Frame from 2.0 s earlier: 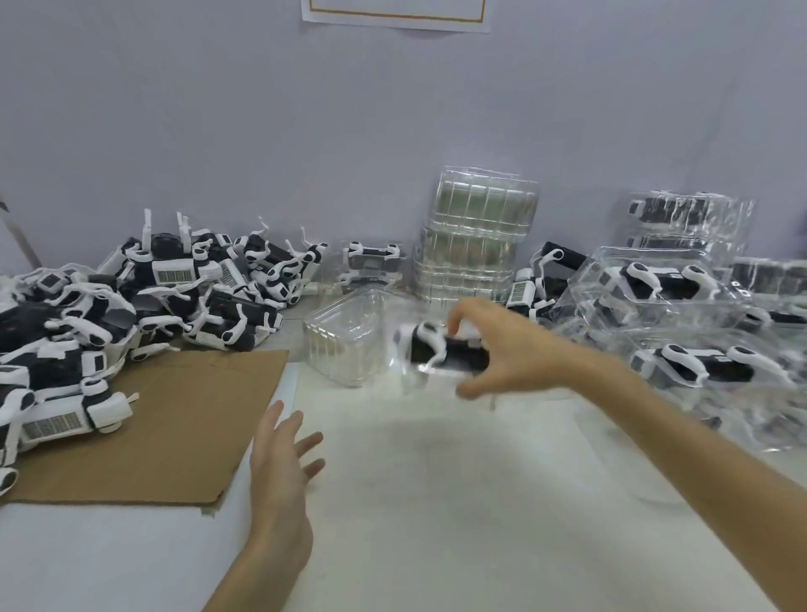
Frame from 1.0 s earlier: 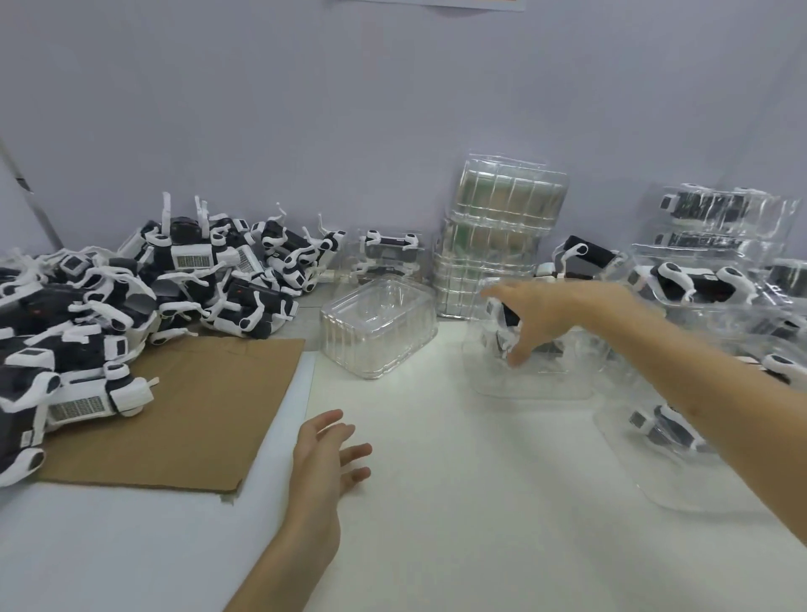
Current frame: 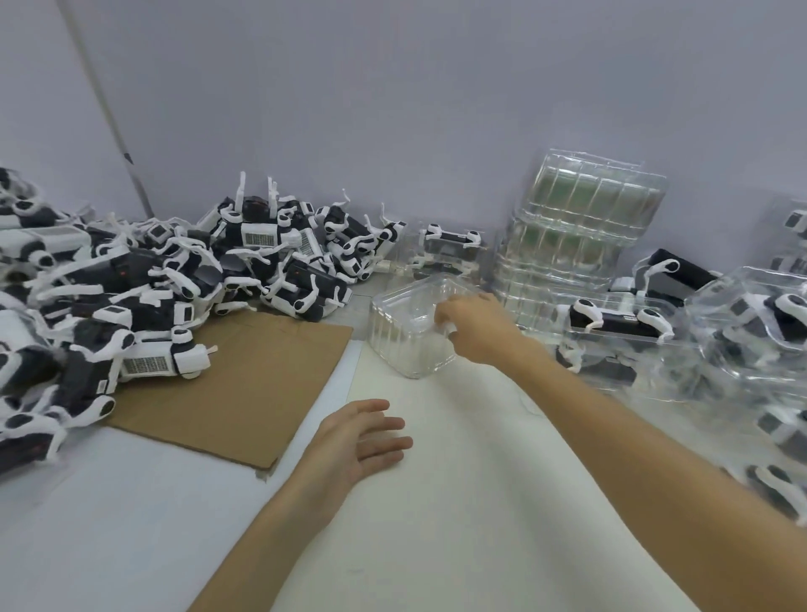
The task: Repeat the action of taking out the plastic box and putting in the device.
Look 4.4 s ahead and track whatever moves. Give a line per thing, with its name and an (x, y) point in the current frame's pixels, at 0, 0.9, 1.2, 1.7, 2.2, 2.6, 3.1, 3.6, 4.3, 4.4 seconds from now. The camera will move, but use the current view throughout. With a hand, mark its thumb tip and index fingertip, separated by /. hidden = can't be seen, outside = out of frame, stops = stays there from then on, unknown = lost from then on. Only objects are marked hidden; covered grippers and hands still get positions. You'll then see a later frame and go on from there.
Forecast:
stack of nested clear plastic trays: (422, 327) (403, 376) (401, 387) (411, 398) stops
clear plastic tray: hidden hidden (414, 291) (395, 319) (364, 335) (367, 337) (423, 266) (483, 226) (472, 230) (472, 230)
clear plastic tray: hidden hidden hidden hidden hidden hidden (391, 361) (421, 409) (413, 344) (416, 353)
left hand: (380, 417)/(389, 406) (386, 396)/(397, 392) (378, 397)/(389, 424) (391, 394)/(407, 386) (369, 388)/(388, 373) (370, 393)/(376, 401) (355, 379)/(368, 381) (361, 428)/(354, 417) (402, 371)/(399, 397) (407, 385)/(396, 420)
right hand: (456, 329)/(437, 317) (411, 341)/(410, 314) (442, 306)/(439, 279) (404, 329)/(408, 299) (363, 373)/(371, 344) (357, 374)/(367, 356) (435, 293)/(443, 289) (501, 261)/(508, 243) stops

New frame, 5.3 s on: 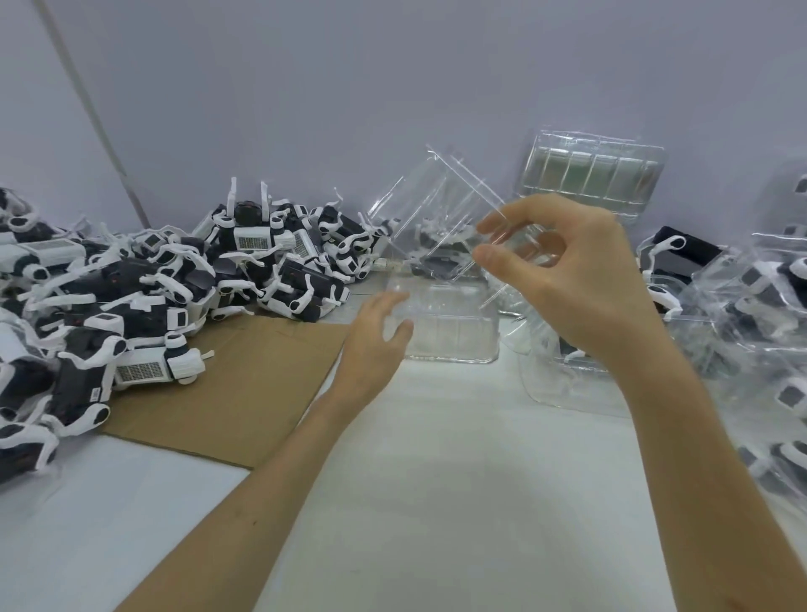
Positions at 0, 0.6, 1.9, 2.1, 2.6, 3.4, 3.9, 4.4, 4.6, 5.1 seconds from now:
clear plastic tray: (451, 225) (432, 446) (446, 458) stops
black and white robot dog: (303, 290) (303, 290) (342, 229) (392, 248) (483, 370) (431, 412) (427, 385) (366, 334) (321, 328) (237, 321)
left hand: (406, 320)/(409, 292) (355, 388)/(366, 361) (350, 403)/(372, 381) (353, 406)/(374, 384) (373, 426)/(395, 405) (385, 441)/(390, 390) (386, 424)/(366, 341) (334, 376)/(318, 344) (297, 374)/(284, 343) (286, 380)/(262, 359)
right hand: (473, 249)/(479, 232) (406, 479)/(404, 445) (320, 244)/(333, 227) (370, 242)/(394, 224) (504, 365)/(514, 334) (460, 430)/(458, 371) (479, 411)/(459, 393) (483, 408)/(452, 368) (477, 413)/(446, 399) (466, 416)/(437, 418)

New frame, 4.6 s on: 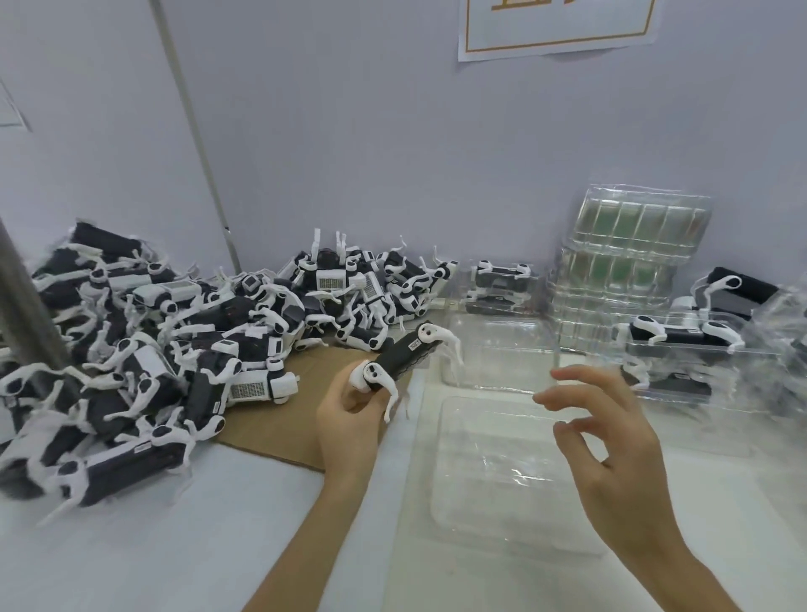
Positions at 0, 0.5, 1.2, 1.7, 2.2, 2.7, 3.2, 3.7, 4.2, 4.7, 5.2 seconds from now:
clear plastic tray: (517, 474) (517, 474) (517, 474) (517, 474) (517, 474) (517, 474) (517, 474) (519, 489) (515, 474) (515, 409) (514, 403)
black and white robot dog: (401, 356) (321, 350) stops
black and white robot dog: (363, 336) (363, 336) (376, 334) (445, 292) (563, 375) (566, 368) (535, 424) (536, 447) (529, 440) (531, 410) (530, 406)
left hand: (388, 392)/(384, 364) (371, 400)/(348, 382) (387, 333)/(386, 334) (418, 291)/(432, 291) (531, 422)/(541, 409) (499, 441)/(495, 404) (475, 451)/(484, 392) (487, 433)/(496, 410) (484, 438)/(476, 400) (497, 419)/(450, 357) (509, 447)/(452, 359)
right hand: (557, 428)/(535, 409) (547, 430)/(528, 426) (567, 417)/(549, 416) (587, 393)/(572, 387) (568, 393)/(559, 357) (575, 397)/(579, 338) (565, 439)/(539, 396) (563, 454)/(531, 416) (563, 416)/(573, 378) (595, 412)/(595, 353) (586, 401)/(597, 339)

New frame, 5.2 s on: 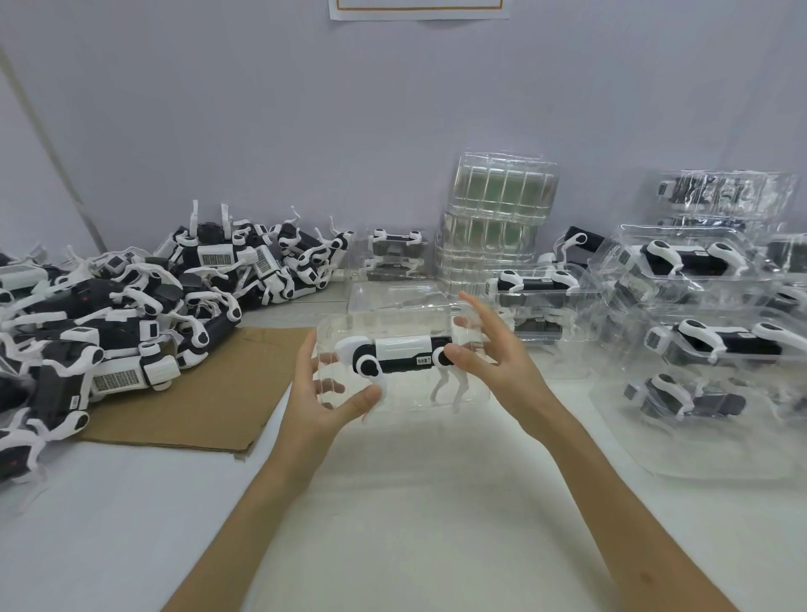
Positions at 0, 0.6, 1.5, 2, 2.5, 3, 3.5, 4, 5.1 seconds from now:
clear plastic tray: (401, 358) (395, 360) (382, 364) (372, 362) (373, 361) (379, 351) (400, 411) (406, 343) (540, 249)
black and white robot dog: (398, 355) (395, 356) (383, 358) (378, 360) (381, 356) (379, 351) (395, 389) (414, 335) (533, 247)
left hand: (377, 392)/(329, 321) (383, 405)/(328, 324) (374, 380)/(328, 336) (372, 382)/(306, 328) (373, 379)/(294, 326) (330, 360)/(310, 337) (339, 371)/(354, 385) (277, 372)/(302, 360) (290, 374)/(315, 362)
right hand: (442, 343)/(455, 289) (444, 341)/(454, 303) (426, 360)/(445, 303) (399, 432)/(357, 389) (382, 421)/(364, 375) (378, 410)/(383, 380) (378, 443)/(368, 388) (419, 361)/(403, 335) (523, 270)/(512, 231)

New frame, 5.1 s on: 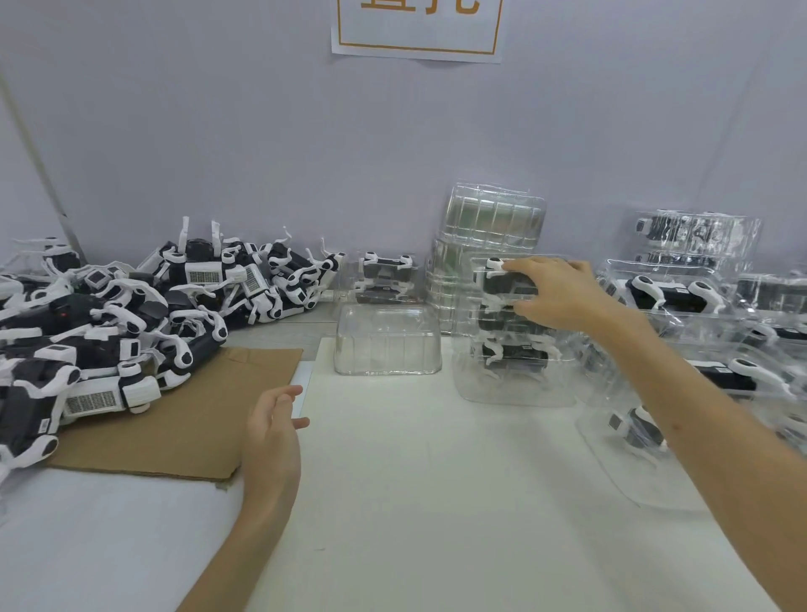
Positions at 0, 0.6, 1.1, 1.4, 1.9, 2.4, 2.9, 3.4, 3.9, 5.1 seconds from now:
stack of nested clear plastic trays: (388, 338) (388, 338) (388, 338) (375, 345) (358, 371) (379, 371) (384, 372) (391, 371) (384, 369) (374, 329)
left hand: (279, 399)/(306, 387) (281, 399)/(307, 388) (284, 398)/(308, 388) (313, 412)/(323, 402) (345, 388)/(360, 384) (364, 402)/(385, 389) (376, 414)/(389, 403) (370, 417)/(391, 408) (374, 416)/(396, 409) unknown
right hand: (514, 300)/(503, 262) (504, 286)/(498, 245) (387, 343)/(382, 298) (382, 352)/(380, 334) (368, 392)/(377, 352) (364, 438)/(400, 363) (364, 429)/(405, 362) (379, 426)/(424, 339) (383, 429)/(427, 336) (336, 515)/(300, 419)

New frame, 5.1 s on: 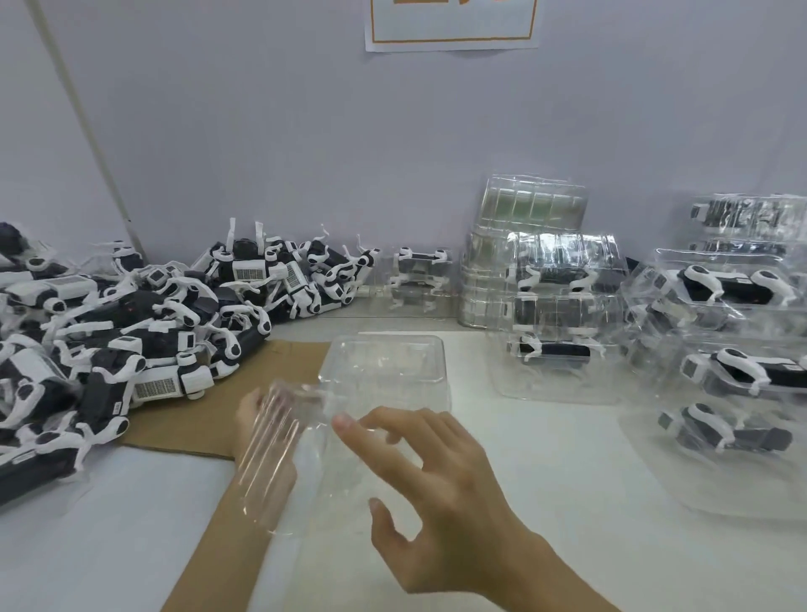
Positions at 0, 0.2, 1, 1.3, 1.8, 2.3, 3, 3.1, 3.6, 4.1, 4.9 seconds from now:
clear plastic tray: hidden (387, 410) (449, 452) (449, 452) (449, 452) (449, 452) (449, 452) (449, 452) (449, 452) (449, 452) (453, 445)
black and white robot dog: (240, 342) (240, 342) (240, 342) (240, 331) (374, 325) (460, 376) (509, 353) (495, 365) (458, 408) (459, 411) (460, 402)
right hand: (374, 499)/(340, 405) (383, 467)/(329, 388) (481, 392)/(472, 393) (492, 384)/(481, 388) (478, 391)/(473, 373) (482, 393)/(491, 331) (528, 348)/(560, 342) (508, 355)/(542, 350) (480, 380)/(481, 388) (476, 402)/(475, 395) (496, 393)/(481, 380)

